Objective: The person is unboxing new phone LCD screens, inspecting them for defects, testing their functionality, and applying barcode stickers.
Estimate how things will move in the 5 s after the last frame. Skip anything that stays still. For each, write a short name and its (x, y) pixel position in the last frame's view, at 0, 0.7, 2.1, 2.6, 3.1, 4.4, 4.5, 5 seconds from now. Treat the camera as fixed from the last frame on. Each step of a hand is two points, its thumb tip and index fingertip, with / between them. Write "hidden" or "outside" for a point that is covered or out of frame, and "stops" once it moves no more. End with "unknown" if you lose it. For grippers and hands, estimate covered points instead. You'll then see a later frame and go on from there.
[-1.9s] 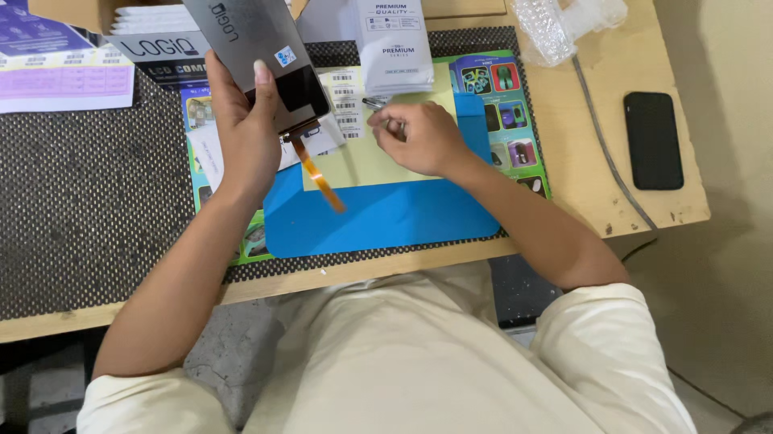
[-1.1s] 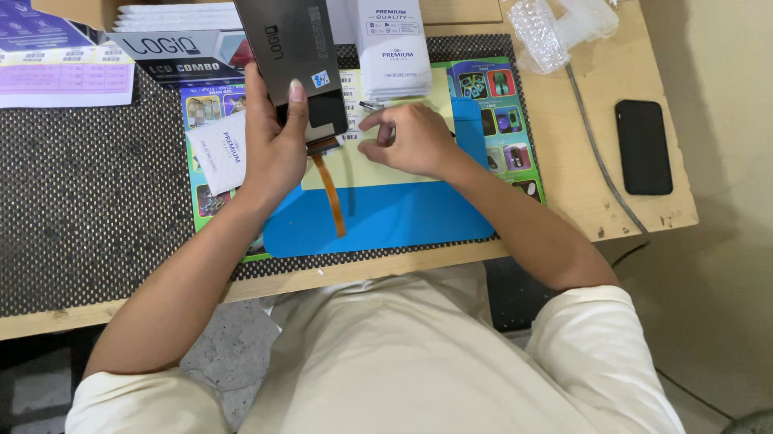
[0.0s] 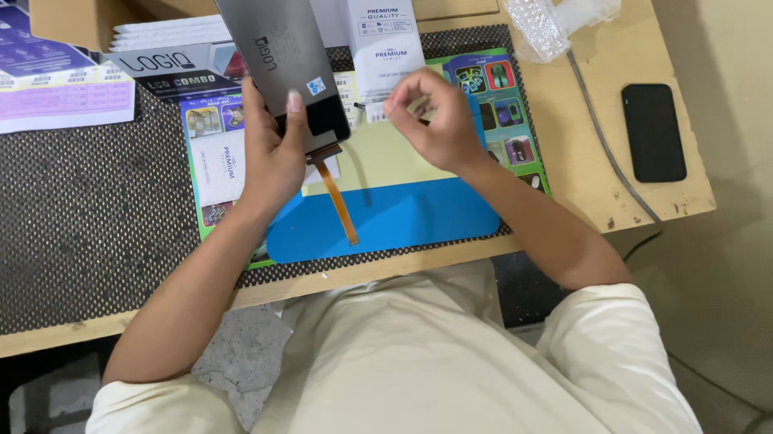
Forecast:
phone LCD screen with orange flex cable: (290, 66) (369, 105) (364, 173) (370, 171) stops
clear pen with black grip: (362, 106) hidden (383, 118) (425, 122) (419, 122) (420, 122) (419, 119) (393, 101)
small white barcode sticker: (377, 112) (367, 118) (355, 163) stops
left hand: (294, 96)/(277, 59) (377, 159)/(363, 138) (357, 193)/(354, 131) (364, 189)/(347, 136) (363, 187)/(347, 137) (363, 186)/(347, 137) (363, 186)/(348, 136) (366, 200)/(350, 126)
right hand: (387, 105)/(396, 109) (381, 111)/(412, 100) (415, 147)/(410, 137) (364, 148)/(379, 142) (366, 137)/(382, 146) (369, 131)/(385, 140) (370, 132)/(384, 139) (388, 130)/(414, 123)

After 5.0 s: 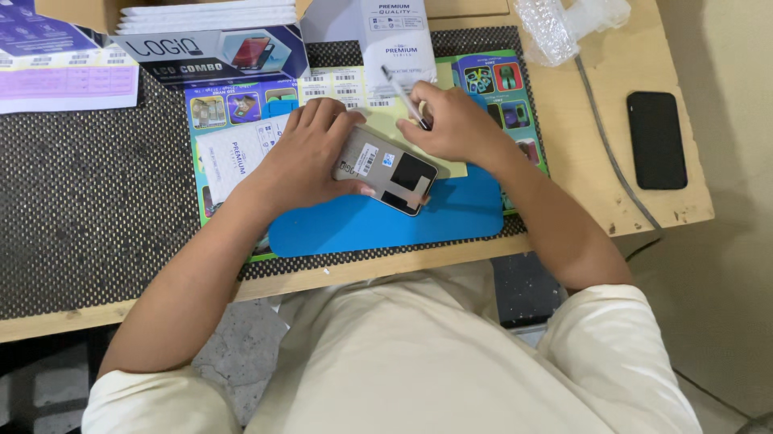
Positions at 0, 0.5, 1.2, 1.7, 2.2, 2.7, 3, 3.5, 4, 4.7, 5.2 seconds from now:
phone LCD screen with orange flex cable: (378, 165) (386, 157) (440, 43) (413, 47) hidden hidden hidden hidden hidden hidden hidden
white LOGIQ packaging sleeve: (254, 154) (254, 154) (343, 116) (320, 110) (331, 114) outside (228, 1) outside stops
white LOGIQ packaging sleeve: (395, 36) (395, 36) (395, 36) (395, 36) (395, 36) (395, 36) (407, 21) outside (318, 80) (345, 109) (318, 126)
clear pen with black grip: (405, 96) (432, 106) stops
small white barcode sticker: (366, 159) (375, 146) (453, 39) hidden hidden hidden hidden hidden hidden hidden hidden
left hand: (373, 196)/(360, 121) (385, 178)/(364, 89) (384, 147)/(337, 65) (372, 128)/(310, 57) (322, 116)/(309, 52) outside (189, 1)/outside (237, 27)/outside (372, 139)/(277, 33) (346, 132)/(365, 72) (367, 142)/(362, 101)
right hand: (398, 126)/(424, 120) (390, 133)/(381, 67) (459, 60)/(523, 19) (447, 74)/(483, 37) (389, 112)/(392, 95) (429, 60)/(437, 30) (425, 66)/(433, 35) (456, 34)/(453, 13) (359, 172)/(350, 137) (394, 105)/(401, 130) (508, 26)/(483, 46)

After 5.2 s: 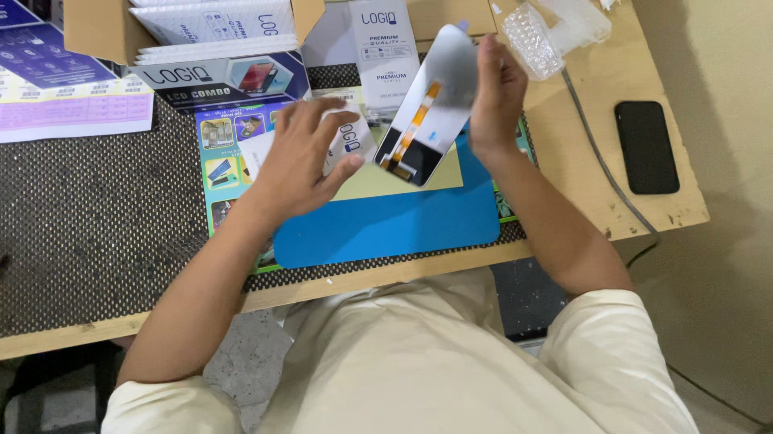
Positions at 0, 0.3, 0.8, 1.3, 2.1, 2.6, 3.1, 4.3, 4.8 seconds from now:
phone LCD screen with orange flex cable: (432, 106) (391, 130) (375, 86) (389, 81) (378, 85) (442, 38) (442, 35) (369, 103) (361, 138)
left hand: (360, 158)/(356, 121) (361, 153)/(373, 144) (375, 166)/(377, 146) (374, 161)/(382, 186) (382, 161)/(384, 158) (378, 160)/(394, 146) (387, 177)/(371, 128) (361, 154)/(380, 152) (370, 165)/(375, 157)
right hand: (486, 48)/(466, 66) (419, 81)/(409, 121) (405, 132)/(395, 138) (410, 117)/(403, 129) (398, 127)/(383, 128) (454, 71)/(443, 82) (457, 58)/(461, 85) (394, 128)/(387, 144) (388, 136)/(370, 166)

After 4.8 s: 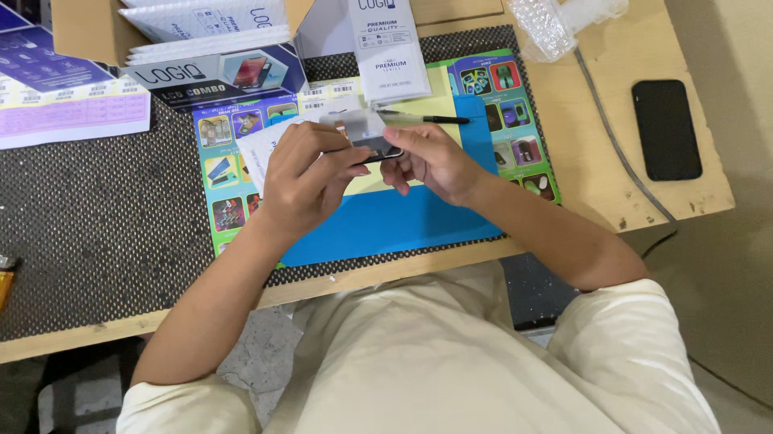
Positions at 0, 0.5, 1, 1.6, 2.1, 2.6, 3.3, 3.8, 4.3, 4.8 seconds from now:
phone LCD screen with orange flex cable: (359, 133) (326, 114) (388, 71) (356, 51) (316, 48) (326, 75) (344, 87) (364, 129) (366, 124) (367, 74)
clear LOGIQ protective film: hidden (326, 114) (388, 71) (363, 90) (351, 117) (338, 145) (358, 89) (369, 107) (365, 111) (370, 74)
left hand: (367, 161)/(372, 152) (242, 111)/(256, 102) (348, 132)/(318, 111) (342, 123)/(322, 121) (294, 116)/(269, 106) (283, 141)/(278, 121) (315, 130)/(320, 117) (305, 110)/(291, 141) (299, 101)/(320, 119) (284, 89)/(323, 89)
right hand: (387, 129)/(370, 160) (382, 149)/(376, 107) (468, 40)/(463, 47) (387, 154)/(409, 143) (437, 107)/(446, 97) (413, 148)/(429, 129) (423, 80)/(438, 90) (444, 62)/(443, 85) (436, 86)/(441, 100) (454, 39)/(454, 56)

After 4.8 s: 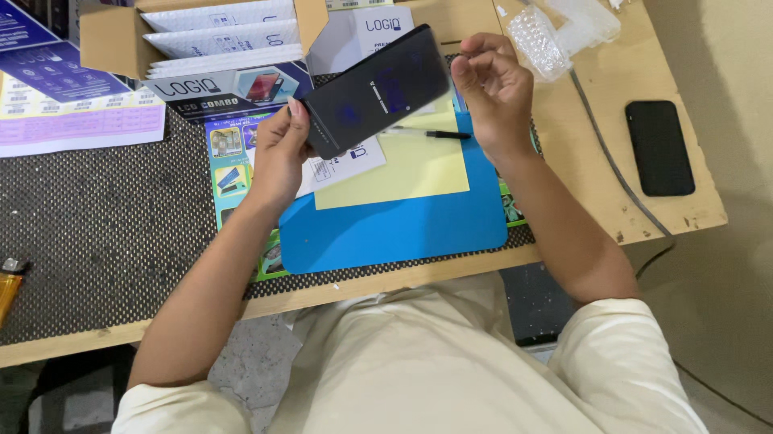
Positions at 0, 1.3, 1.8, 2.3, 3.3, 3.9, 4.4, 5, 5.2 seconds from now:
phone LCD screen with orange flex cable: (374, 92) (377, 83) (413, 144) (311, 79) (280, 83) (280, 74) (292, 74) (342, 86) (354, 95)
small white barcode sticker: hidden hidden hidden hidden (325, 160) (325, 160) (334, 152) (356, 117) (357, 109)
left hand: (296, 105)/(332, 106) (308, 118)/(334, 112) (340, 146)/(390, 155) (314, 128)/(312, 91) (291, 108)/(283, 79) (290, 104)/(285, 86) (303, 112)/(297, 100) (350, 139)/(341, 124) (357, 147)/(350, 127)
right hand: (457, 61)/(457, 76) (439, 78)/(453, 29) (457, 121)/(463, 96) (383, 164)/(367, 130) (344, 161)/(342, 155) (333, 153)/(353, 146) (334, 155)/(342, 156) (371, 113)/(377, 115) (373, 109)/(377, 107)

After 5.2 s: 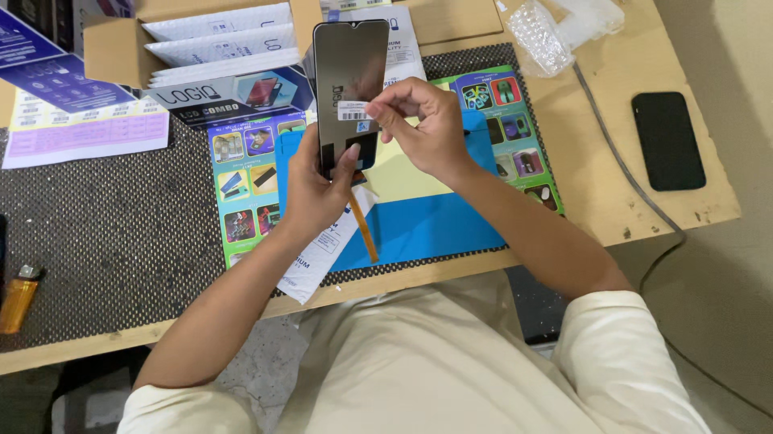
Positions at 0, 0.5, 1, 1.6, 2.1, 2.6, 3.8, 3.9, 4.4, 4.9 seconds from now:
phone LCD screen with orange flex cable: (350, 96) (334, 124) (335, 136) (363, 171) (389, 176) (396, 185) stops
clear pen with black grip: (390, 133) (390, 133) (390, 133) (411, 130) (456, 131) (442, 133) stops
small white barcode sticker: (353, 111) (339, 134) (342, 140) (367, 172) (392, 178) (387, 183) stops
left hand: (355, 148)/(348, 128) (348, 142)/(340, 143) (328, 119)/(314, 103) (350, 141)/(346, 141) (363, 162)/(346, 150) (383, 193)/(372, 157) stops
right hand: (368, 110)/(373, 107) (354, 126)/(351, 113) (355, 127)/(342, 129) (449, 146)/(447, 136) (412, 158)/(428, 151) (392, 160)/(413, 165) (400, 161)/(414, 161) stops

